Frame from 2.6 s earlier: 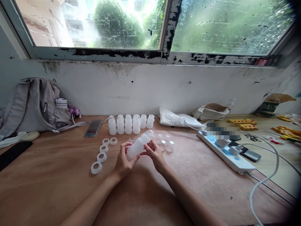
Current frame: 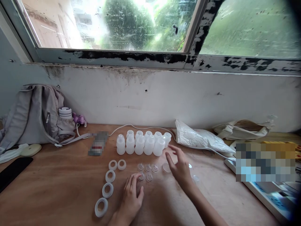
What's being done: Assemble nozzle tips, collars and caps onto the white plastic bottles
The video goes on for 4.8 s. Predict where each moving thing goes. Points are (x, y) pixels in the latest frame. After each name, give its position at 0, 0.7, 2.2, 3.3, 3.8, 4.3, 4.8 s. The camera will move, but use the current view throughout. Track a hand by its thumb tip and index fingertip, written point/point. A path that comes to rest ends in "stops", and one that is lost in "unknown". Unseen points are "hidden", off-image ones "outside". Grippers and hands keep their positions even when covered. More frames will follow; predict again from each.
white collar ring: (122, 164) (122, 164) (149, 190) (155, 185) (154, 188) stops
clear nozzle tip: (149, 178) (149, 178) (149, 185) (153, 180) (152, 184) stops
left hand: (140, 188)/(142, 176) (134, 183)/(136, 172) (152, 198)/(153, 184) (157, 190)/(158, 182) (154, 194)/(157, 188) (154, 192)/(156, 184) (155, 190)/(156, 186)
right hand: (166, 151)/(169, 143) (154, 188)/(152, 184) (157, 197)/(155, 183) (162, 187)/(159, 185) (158, 194)/(157, 192) (161, 190)/(158, 191) (160, 190)/(156, 189)

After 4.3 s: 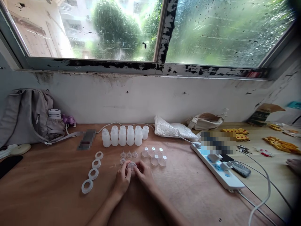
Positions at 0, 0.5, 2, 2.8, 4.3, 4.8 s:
right hand: (134, 166)/(133, 167) (134, 165)/(132, 166) (135, 167)/(133, 167) (136, 168)/(133, 165) (136, 164)/(136, 158) (136, 163)/(136, 167)

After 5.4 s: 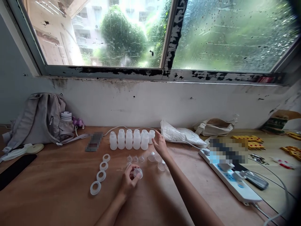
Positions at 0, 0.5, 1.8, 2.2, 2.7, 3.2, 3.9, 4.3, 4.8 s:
white plastic bottle: (151, 137) (159, 138) (141, 170) (141, 172) (139, 175) (140, 175) (138, 182) (136, 183) (139, 185)
white collar ring: (138, 173) (137, 171) (131, 165) (132, 166) (130, 168) (131, 168) (130, 171) (128, 174) (130, 174)
clear nozzle tip: (136, 172) (136, 170) (127, 163) (128, 163) (127, 165) (128, 165) (127, 167) (123, 169) (125, 169)
left hand: (140, 174)/(140, 169) (137, 170)/(137, 167) (128, 163)/(128, 162) (130, 164)/(131, 161) (128, 164)/(128, 157) (128, 163)/(126, 158) (132, 166)/(130, 158) (133, 170)/(132, 172) (134, 171)/(133, 171)
right hand: (153, 138)/(155, 131) (159, 139)/(162, 135) (142, 175)/(141, 165) (141, 178)/(141, 168) (139, 178)/(139, 173) (140, 180)/(140, 170) (138, 179)/(136, 181) (132, 193)/(133, 184) (138, 186)/(134, 186)

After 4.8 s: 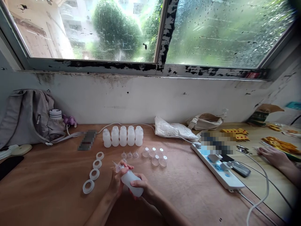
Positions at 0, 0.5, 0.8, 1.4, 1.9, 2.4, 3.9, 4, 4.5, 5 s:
white plastic bottle: (132, 182) (130, 172) (127, 172) (133, 176) (135, 172) (134, 175) (134, 172) (134, 172) (151, 140) (146, 133)
white collar ring: (123, 171) (127, 159) (127, 158) (139, 164) (145, 166) (143, 172) (142, 167) (142, 167) (158, 135) (147, 128)
clear nozzle tip: (118, 166) (126, 153) (127, 152) (140, 159) (148, 163) (147, 172) (145, 166) (146, 165) (162, 133) (148, 125)
clear plastic cap: (155, 160) (155, 160) (156, 161) (159, 159) (152, 161) hidden (146, 166) (146, 165) (162, 133) (148, 126)
left hand: (127, 168)/(126, 168) (125, 161)/(132, 162) (124, 161)/(132, 162) (137, 175)/(137, 166) (136, 173)/(135, 166) (134, 172)/(133, 169) (127, 167)/(130, 169) (127, 167)/(129, 167) (122, 162)/(123, 159) (123, 161)/(123, 158)
right hand: (131, 183)/(128, 182) (143, 163)/(141, 164) (156, 158)/(157, 154) (154, 156)/(155, 156) (151, 157)/(152, 161) unknown

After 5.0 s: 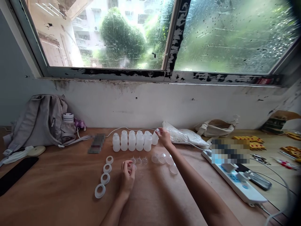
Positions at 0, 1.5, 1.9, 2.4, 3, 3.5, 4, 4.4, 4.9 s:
white collar ring: (100, 191) (100, 191) (100, 191) (102, 189) (136, 167) (142, 171) (141, 168) (141, 169) (143, 173)
clear nozzle tip: (134, 167) (134, 167) (134, 167) (135, 167) (139, 167) (143, 170) (142, 166) (141, 168) (143, 171)
left hand: (133, 166)/(133, 163) (133, 167)/(133, 164) (126, 173)/(128, 170) (105, 184)/(104, 173) (136, 162)/(137, 161) (144, 170)/(139, 163) (142, 169)/(137, 161) (138, 166)/(135, 160) (142, 170)/(142, 167)
right hand: (156, 131)/(157, 129) (159, 136)/(161, 131) (145, 175)/(141, 173) (136, 169)/(135, 166) (150, 168)/(150, 161) (146, 174)/(144, 165) (146, 169)/(144, 163) (147, 168)/(146, 165) (145, 169)/(144, 169)

